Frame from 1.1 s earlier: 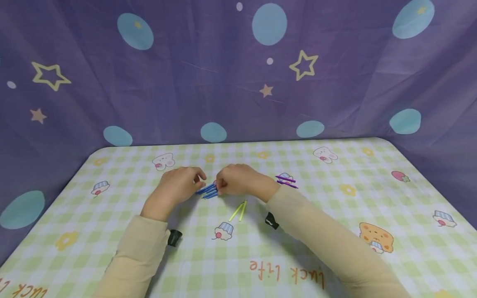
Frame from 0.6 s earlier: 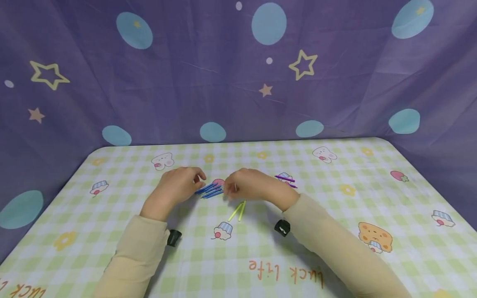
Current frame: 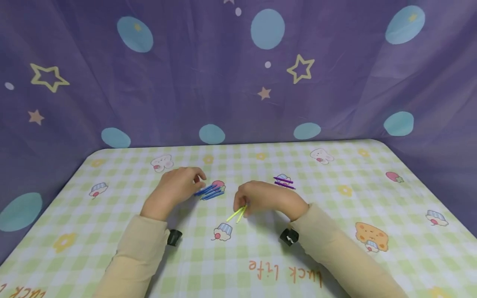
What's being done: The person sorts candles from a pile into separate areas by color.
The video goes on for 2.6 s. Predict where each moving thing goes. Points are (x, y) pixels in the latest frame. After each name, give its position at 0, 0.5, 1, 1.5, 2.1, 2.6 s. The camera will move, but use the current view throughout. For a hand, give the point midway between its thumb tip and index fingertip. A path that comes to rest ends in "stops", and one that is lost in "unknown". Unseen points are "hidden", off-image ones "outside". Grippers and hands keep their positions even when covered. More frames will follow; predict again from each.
pair of yellow candles: (238, 213) (241, 219) (243, 216) (241, 206) (241, 189) hidden
right hand: (237, 214) (239, 219) (242, 217) (242, 206) (239, 188) unknown

